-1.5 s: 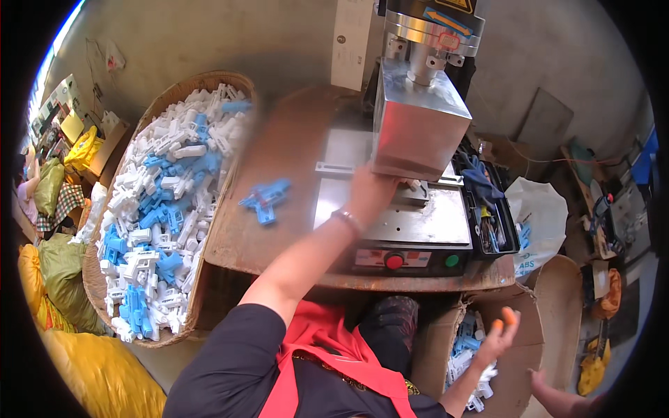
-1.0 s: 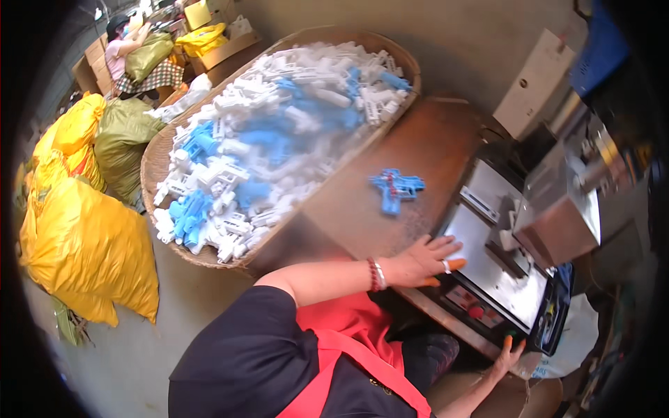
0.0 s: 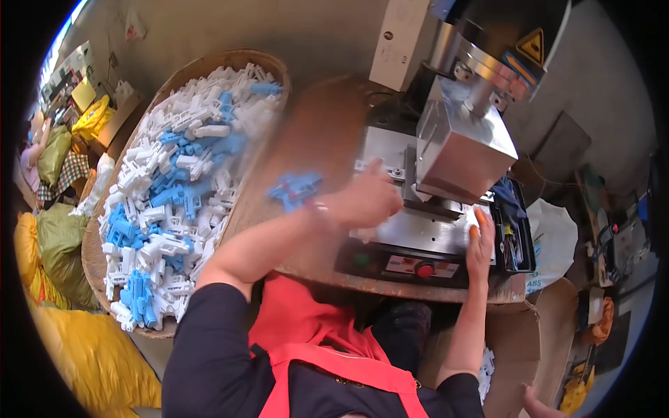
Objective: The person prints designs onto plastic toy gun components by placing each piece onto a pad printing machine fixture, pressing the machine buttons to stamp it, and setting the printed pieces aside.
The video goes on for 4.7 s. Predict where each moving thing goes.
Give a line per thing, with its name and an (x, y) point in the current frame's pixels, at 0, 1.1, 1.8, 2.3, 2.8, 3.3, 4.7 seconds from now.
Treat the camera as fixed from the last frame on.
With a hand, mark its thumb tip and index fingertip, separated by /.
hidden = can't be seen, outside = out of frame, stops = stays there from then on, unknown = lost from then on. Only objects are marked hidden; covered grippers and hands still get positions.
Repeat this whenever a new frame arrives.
white plastic toy gun: (368, 222) (434, 192) hidden hidden (478, 221) hidden hidden
white plastic toy gun: hidden hidden hidden (356, 208) (374, 201) (442, 194) (432, 195)
left hand: (386, 211)/(384, 212) (422, 202)/(420, 188) (211, 254)/(211, 236) (387, 171)/(374, 158) (362, 234)/(362, 206) (434, 194)/(431, 185) (381, 168)/(385, 147)
right hand: (474, 228)/(478, 211) (485, 293)/(494, 283) (490, 276)/(503, 271) (467, 218)/(468, 205) (497, 229)/(506, 223) (491, 305)/(499, 295) (458, 198)/(459, 189)

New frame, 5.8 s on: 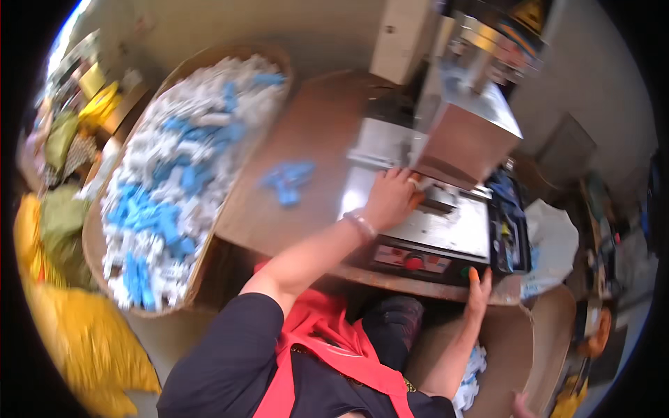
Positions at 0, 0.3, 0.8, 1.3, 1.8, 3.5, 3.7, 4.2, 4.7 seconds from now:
white plastic toy gun: (426, 184) (412, 178) (422, 183) (433, 188) hidden hidden hidden hidden hidden
white plastic toy gun: hidden hidden (207, 203) (391, 201) (443, 190) (449, 190) (491, 214) hidden hidden
blue plastic toy gun: hidden hidden hidden hidden hidden (394, 180) (412, 169) (427, 181) (445, 192)
left hand: (416, 196)/(419, 181) (354, 240)/(367, 208) (214, 184)/(214, 168) (376, 224)/(384, 202) (429, 187)/(434, 181) (379, 208)/(386, 187) (405, 193)/(411, 177) (374, 238)/(387, 209) (232, 198)/(236, 180)
right hand: (473, 269)/(486, 262) (481, 269)/(499, 262) (481, 275)/(499, 266) (459, 191)/(464, 183) (513, 317)/(524, 306) (472, 190)/(477, 188) (509, 230)/(519, 221) (478, 281)/(492, 274) (490, 276)/(504, 273)

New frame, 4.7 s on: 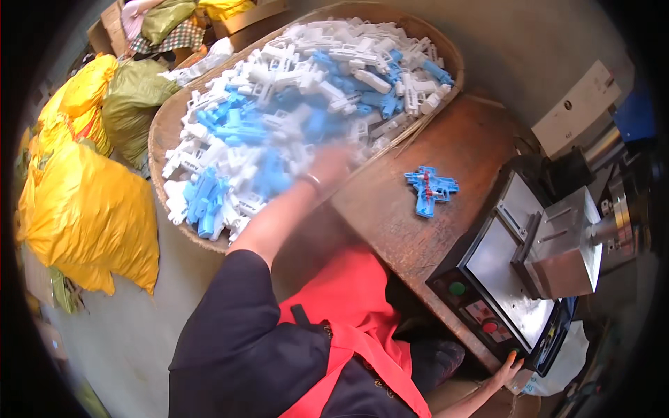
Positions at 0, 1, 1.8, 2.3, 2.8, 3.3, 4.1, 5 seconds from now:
blue plastic toy gun: (544, 278) (559, 319) hidden hidden hidden hidden hidden hidden
white plastic toy gun: hidden (520, 242) hidden hidden (529, 260) hidden hidden hidden
blue plastic toy gun: hidden hidden hidden (318, 132) (502, 248) (538, 271) hidden (524, 256)
left hand: (343, 168)/(355, 151) (499, 261)/(516, 248) (446, 254)/(465, 236) (312, 171)/(320, 161) (474, 264)/(493, 248) (533, 265)/(536, 254) (329, 182)/(341, 166) (509, 226)/(517, 195)
right hand: (515, 352)/(523, 355) (556, 326)/(563, 326) (514, 341)/(525, 343) (516, 355)/(530, 352) (546, 274)/(550, 271) (508, 403)/(518, 399) (510, 357)/(522, 355) (538, 269)/(547, 264)

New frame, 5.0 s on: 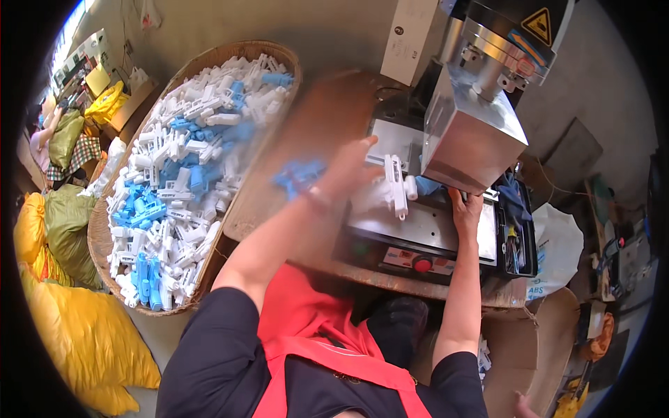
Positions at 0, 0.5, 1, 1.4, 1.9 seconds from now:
blue plastic toy gun: (431, 186) (518, 343) hidden hidden hidden
white plastic toy gun: (389, 186) (424, 177) (437, 174) hidden hidden
left hand: (381, 168)/(374, 138) (412, 193)/(419, 178) (376, 245)/(391, 211) (233, 209)/(235, 208) (223, 199)/(221, 178)
right hand: (453, 189)/(461, 179) (533, 336)/(554, 328) (481, 278)/(497, 272) (490, 270)/(505, 265) (490, 272)/(499, 258)

